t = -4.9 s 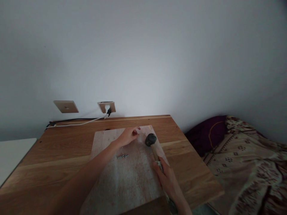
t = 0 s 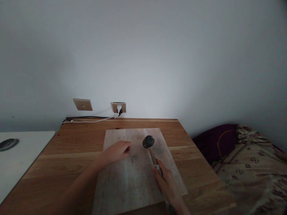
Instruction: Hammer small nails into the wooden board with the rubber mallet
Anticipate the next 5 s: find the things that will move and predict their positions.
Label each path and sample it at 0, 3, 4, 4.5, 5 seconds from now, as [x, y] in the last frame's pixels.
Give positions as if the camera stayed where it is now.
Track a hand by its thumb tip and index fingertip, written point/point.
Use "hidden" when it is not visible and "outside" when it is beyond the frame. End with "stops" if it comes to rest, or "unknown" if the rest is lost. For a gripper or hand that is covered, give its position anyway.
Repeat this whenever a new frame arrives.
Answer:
black rubber mallet with wooden handle: [155, 162] [147, 157] hidden hidden [138, 153]
small metal nail: [130, 149] hidden [133, 137] stops
left hand: [126, 152]/[128, 153] [128, 137]/[131, 137] [133, 154]/[137, 154] [122, 138]/[125, 137] [123, 138]/[127, 135]
right hand: [153, 166]/[152, 162] [143, 160]/[142, 158] unknown

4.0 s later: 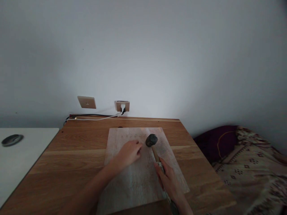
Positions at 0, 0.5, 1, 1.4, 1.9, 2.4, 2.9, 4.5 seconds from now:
black rubber mallet with wooden handle: hidden hidden [142, 151] [138, 151] [154, 161] [154, 161] [150, 161] [153, 165]
small metal nail: hidden [136, 158] [136, 158] [132, 150] [128, 141] [124, 134] [124, 136] [118, 129]
left hand: [137, 152]/[140, 152] [125, 136]/[128, 135] [126, 136]/[130, 133] [122, 140]/[124, 137] [132, 153]/[135, 156] [122, 135]/[126, 135] [122, 137]/[125, 135] [124, 136]/[123, 128]

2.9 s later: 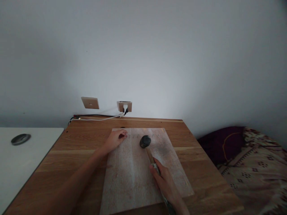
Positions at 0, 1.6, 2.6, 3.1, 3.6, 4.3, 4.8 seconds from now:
black rubber mallet with wooden handle: [152, 162] [156, 166] [191, 159] [191, 159] [138, 155] [151, 156] [151, 156]
pale wooden board: [142, 164] [142, 164] [182, 155] [158, 154] [134, 153] [130, 153] [130, 153]
small metal nail: [126, 136] [121, 129] stops
left hand: [125, 137]/[128, 135] [126, 137]/[126, 128] [163, 171]/[167, 161] [138, 163]/[138, 156] [111, 163]/[112, 149] [116, 135]/[119, 129] [117, 124]/[118, 124]
right hand: [149, 164]/[147, 159] [154, 162]/[151, 167] [214, 170]/[214, 162] [199, 179]/[189, 170] [135, 165]/[133, 155] [152, 135]/[151, 133] [148, 126]/[147, 128]

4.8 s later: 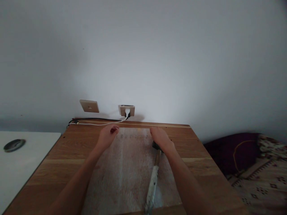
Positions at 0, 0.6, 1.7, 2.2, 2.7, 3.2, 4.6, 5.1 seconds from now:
black rubber mallet with wooden handle: [156, 167] [156, 167] [156, 167] [156, 167] [156, 167] [156, 167] [156, 167] [160, 177]
pale wooden board: [132, 166] [132, 166] [132, 166] [132, 166] [132, 166] [132, 166] [101, 170] [133, 176]
left hand: [118, 130]/[119, 130] [121, 136]/[122, 138] [126, 131]/[124, 134] [121, 137]/[121, 136] [138, 145]/[139, 150] [125, 166]/[128, 157] unknown
right hand: [152, 133]/[150, 134] [144, 135]/[142, 137] [132, 135]/[130, 138] [124, 138]/[119, 141] [147, 149]/[142, 147] [171, 180]/[170, 169] [139, 180]/[139, 170] [157, 183]/[162, 164]

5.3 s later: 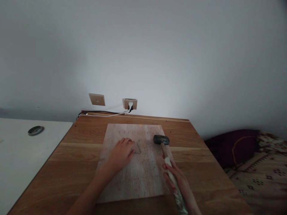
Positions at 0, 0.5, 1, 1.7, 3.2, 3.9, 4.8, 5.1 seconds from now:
black rubber mallet with wooden handle: [168, 161] [167, 161] [168, 162] [168, 158] [167, 159] [164, 153] [163, 159] [163, 159]
left hand: [131, 149]/[134, 147] [136, 140]/[140, 140] [152, 132]/[156, 131] [152, 132]/[155, 131] [147, 131]/[149, 132] [146, 132]/[150, 129] [141, 145]/[144, 143] [139, 146]/[145, 143]
right hand: [164, 164]/[160, 160] [167, 169]/[166, 157] [168, 167]/[165, 158] [168, 163]/[164, 155] [167, 164]/[165, 156] [163, 158]/[161, 150] [163, 165]/[161, 155] [163, 165]/[161, 156]

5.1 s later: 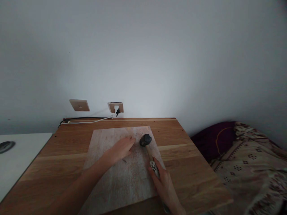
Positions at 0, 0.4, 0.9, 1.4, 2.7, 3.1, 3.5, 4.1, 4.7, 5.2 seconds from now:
black rubber mallet with wooden handle: [152, 161] [152, 161] [152, 161] [144, 151] [146, 159] [143, 156] [136, 150] [141, 159] [140, 159] [131, 150]
left hand: [128, 150]/[133, 146] [128, 144]/[132, 144] [131, 135]/[133, 135] [127, 137]/[132, 130] [125, 135]/[127, 135] [126, 136]/[127, 134] [116, 147]/[117, 144] [118, 138]/[120, 139] [120, 136]/[123, 136] [119, 138]/[122, 131]
right hand: [151, 167]/[150, 158] [151, 167]/[150, 158] [151, 167]/[151, 158] [143, 157]/[143, 147] [146, 166]/[145, 155] [143, 162]/[142, 153] [135, 156]/[134, 147] [141, 166]/[140, 156] [140, 166]/[139, 155] [129, 155]/[129, 146]

